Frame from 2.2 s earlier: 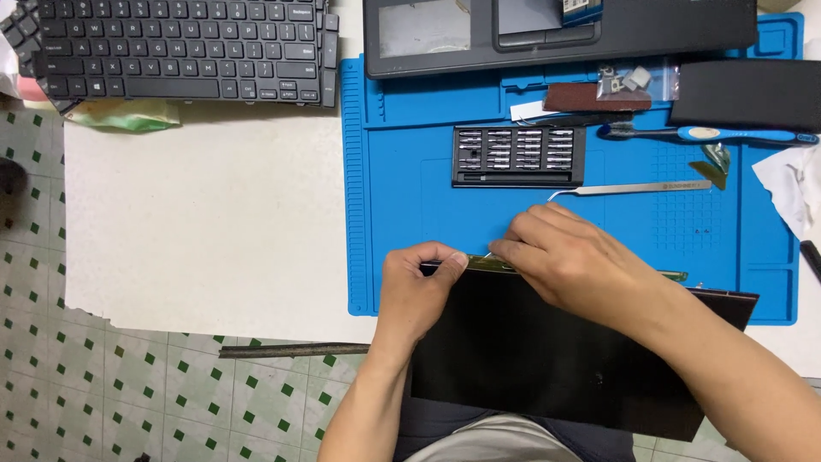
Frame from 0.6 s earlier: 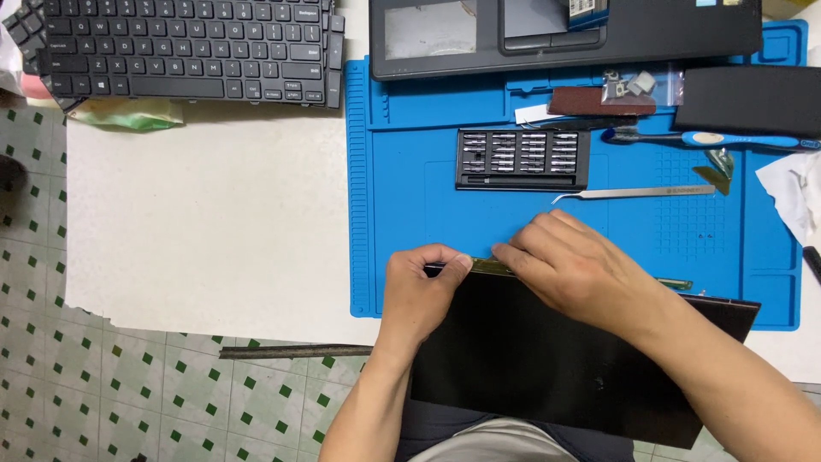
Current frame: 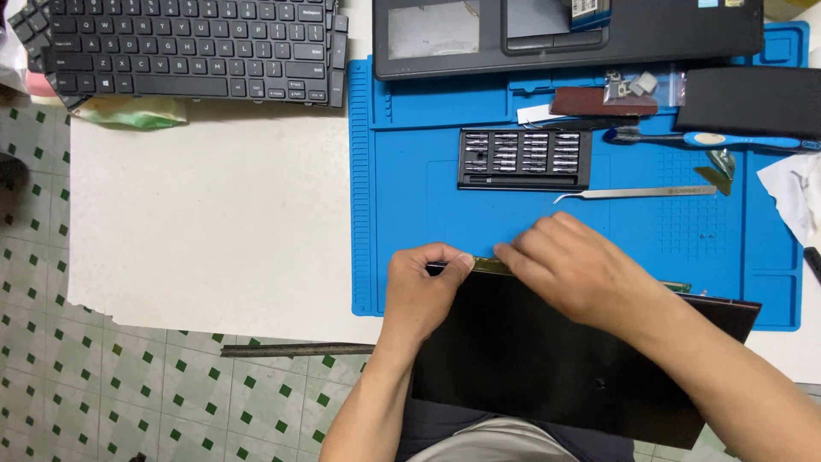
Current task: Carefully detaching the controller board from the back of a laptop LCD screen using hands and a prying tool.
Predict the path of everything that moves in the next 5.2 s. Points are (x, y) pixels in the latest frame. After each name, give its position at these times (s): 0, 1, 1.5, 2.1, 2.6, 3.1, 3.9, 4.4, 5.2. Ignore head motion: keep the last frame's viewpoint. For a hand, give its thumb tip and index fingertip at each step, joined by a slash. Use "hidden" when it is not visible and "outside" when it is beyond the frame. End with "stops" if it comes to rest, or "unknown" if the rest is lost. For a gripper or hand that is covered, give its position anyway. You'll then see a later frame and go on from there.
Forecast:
laptop LCD panel with green controller board: (575, 352) (574, 351) (575, 356) (575, 364) (575, 365) (578, 366) (583, 374) (586, 373) (598, 390)
strip of amber tape: (490, 266) (485, 265) (490, 265) (490, 267) (490, 268) (490, 277) (489, 298) (498, 299) (509, 325)
left hand: (467, 255)/(475, 262) (468, 255)/(475, 264) (469, 256)/(473, 266) (464, 255)/(475, 259) (461, 258)/(475, 259) (464, 267)/(472, 257) (468, 277)/(473, 272) (469, 281)/(476, 277) (482, 305)/(490, 303)
right hand: (512, 265)/(505, 258) (508, 266)/(503, 258) (552, 233)/(540, 216) (515, 269)/(519, 286) (514, 262)/(523, 285) (516, 274)/(524, 296) (503, 311)/(500, 306) (512, 327)/(510, 315) (525, 337)/(520, 333)

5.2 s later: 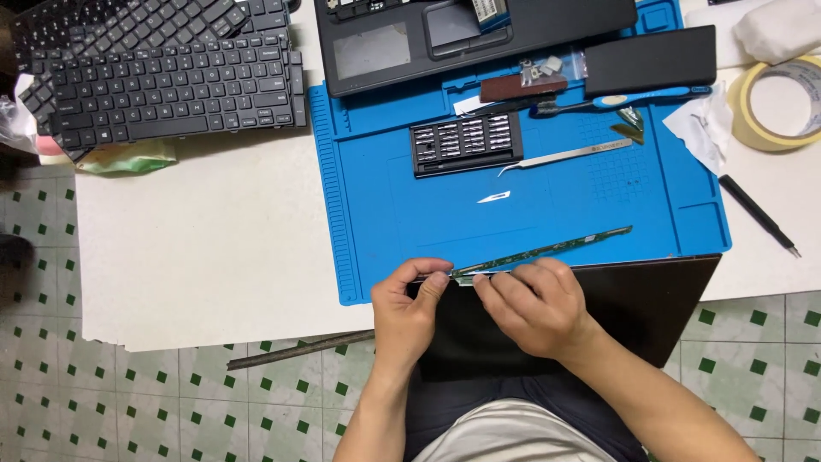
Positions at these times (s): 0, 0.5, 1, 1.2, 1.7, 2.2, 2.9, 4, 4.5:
laptop LCD panel with green controller board: (552, 321) (571, 343) (591, 363) (591, 363) (585, 361) (577, 347) (569, 344) (558, 336) (554, 323)
strip of amber tape: (468, 280) (481, 305) (507, 322) (509, 321) (494, 311) hidden hidden (699, 140) (684, 125)
left hand: (445, 269)/(452, 266) (453, 293)/(463, 297) (462, 318)/(476, 319) (459, 311)/(470, 310) (458, 302)/(470, 297) (457, 286)/(467, 281) (456, 282)/(464, 270) (444, 271)/(454, 262) (426, 269)/(436, 257)
right hand: (483, 287)/(479, 285) (500, 318)/(495, 312) (533, 336)/(533, 332) (530, 334)/(535, 323) (515, 312)/(517, 312) (497, 300)/(507, 291) (485, 295)/(497, 293) (723, 141)/(723, 131) (679, 157)/(676, 156)

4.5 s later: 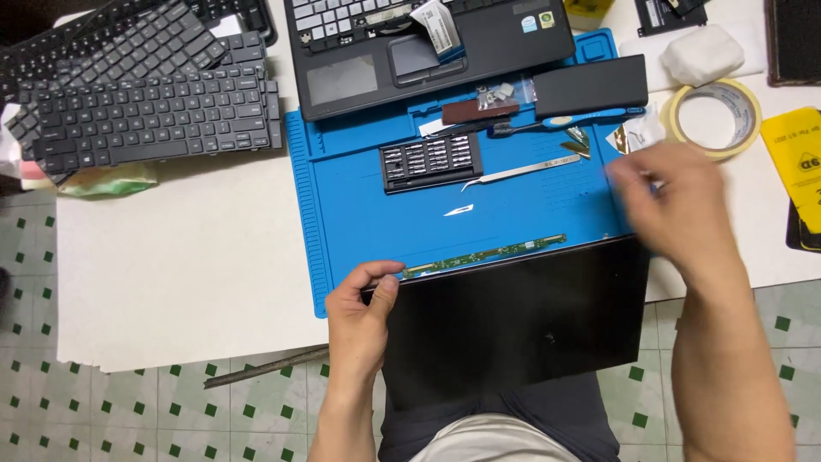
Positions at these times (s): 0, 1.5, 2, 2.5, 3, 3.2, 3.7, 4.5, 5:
laptop LCD panel with green controller board: (511, 326) outside outside (489, 387) (483, 348) (472, 339) (469, 324) (441, 337) (422, 332)
left hand: (391, 279)/(401, 267) outside outside outside outside outside (332, 370)/(321, 312) (330, 374)/(309, 309) (310, 369)/(288, 301)
right hand: (613, 171)/(612, 170) outside outside outside/(494, 460) (495, 432)/(484, 405) (477, 429)/(466, 403) (431, 417)/(428, 399) (472, 212)/(454, 203) (480, 209)/(461, 214)

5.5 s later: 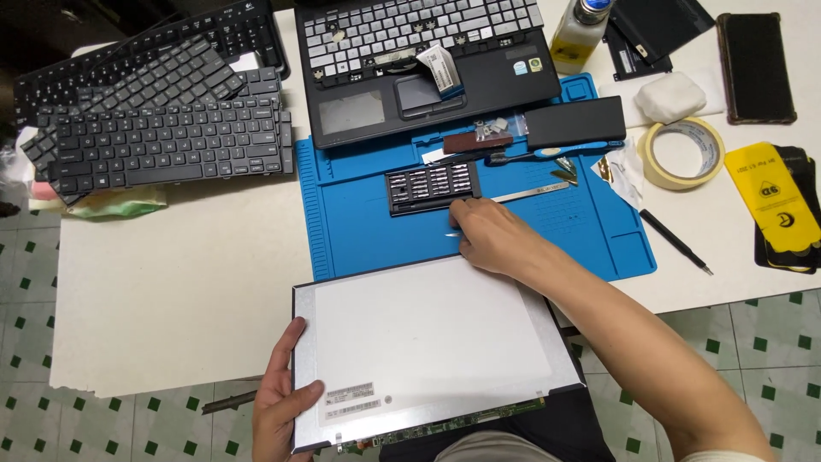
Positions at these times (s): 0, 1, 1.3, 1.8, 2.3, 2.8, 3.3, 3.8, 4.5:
laptop LCD panel with green controller board: (430, 346) (429, 345) (434, 342) (431, 341) (431, 337) (466, 261) (435, 219) (405, 227) (427, 209)
small scalpel blade: (455, 234) (452, 231) hidden hidden hidden hidden hidden (581, 181) (581, 181)
curved metal tweezers: (522, 194) (522, 194) (522, 194) (522, 194) (522, 194) (536, 200) (549, 205) (562, 210) (589, 236)
left hand: (324, 382)/(300, 320) (322, 383)/(297, 319) (320, 385)/(299, 324) (319, 383)/(299, 321) (325, 378)/(300, 312) (334, 322)/(300, 257) (345, 316)/(287, 274) (343, 330)/(291, 303) (370, 291)/(326, 263)
right hand: (472, 237)/(457, 228) (485, 231)/(463, 231) (478, 236)/(456, 223) (473, 243)/(468, 238) (561, 182)/(561, 177) (566, 147)/(589, 156) (550, 191)/(556, 181) (594, 236)/(575, 198) (601, 257)/(607, 253)

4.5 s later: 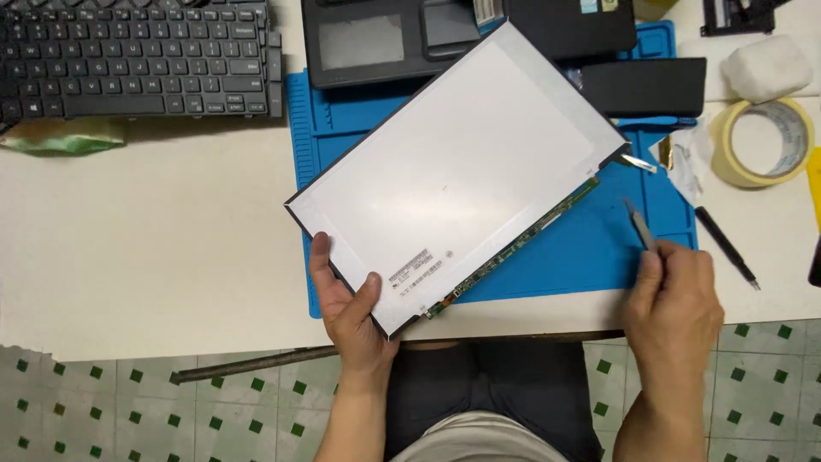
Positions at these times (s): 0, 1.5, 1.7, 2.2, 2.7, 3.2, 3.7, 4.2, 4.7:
laptop LCD panel with green controller board: (454, 180) (455, 161) (458, 164) (457, 166) (459, 169) (462, 173) (466, 172) (476, 175) (473, 173)
curved metal tweezers: (644, 232) (510, 270) (482, 264) (586, 249) (594, 247) (599, 257) stops
left hand: (376, 275)/(324, 233) (399, 279)/(358, 241) (426, 283)/(400, 255) (423, 352)/(398, 312) (400, 348)/(370, 311) (391, 340)/(381, 327) (410, 319)/(388, 299) (448, 303)/(423, 272) (455, 298)/(438, 282)
right hand: (651, 257)/(656, 252) (483, 274)/(494, 273) (467, 275)/(482, 277) (581, 254)/(590, 237) (590, 253)/(614, 241) (481, 292)/(500, 268) (460, 281)/(489, 262) (470, 287)/(493, 276) (492, 301)/(497, 293)

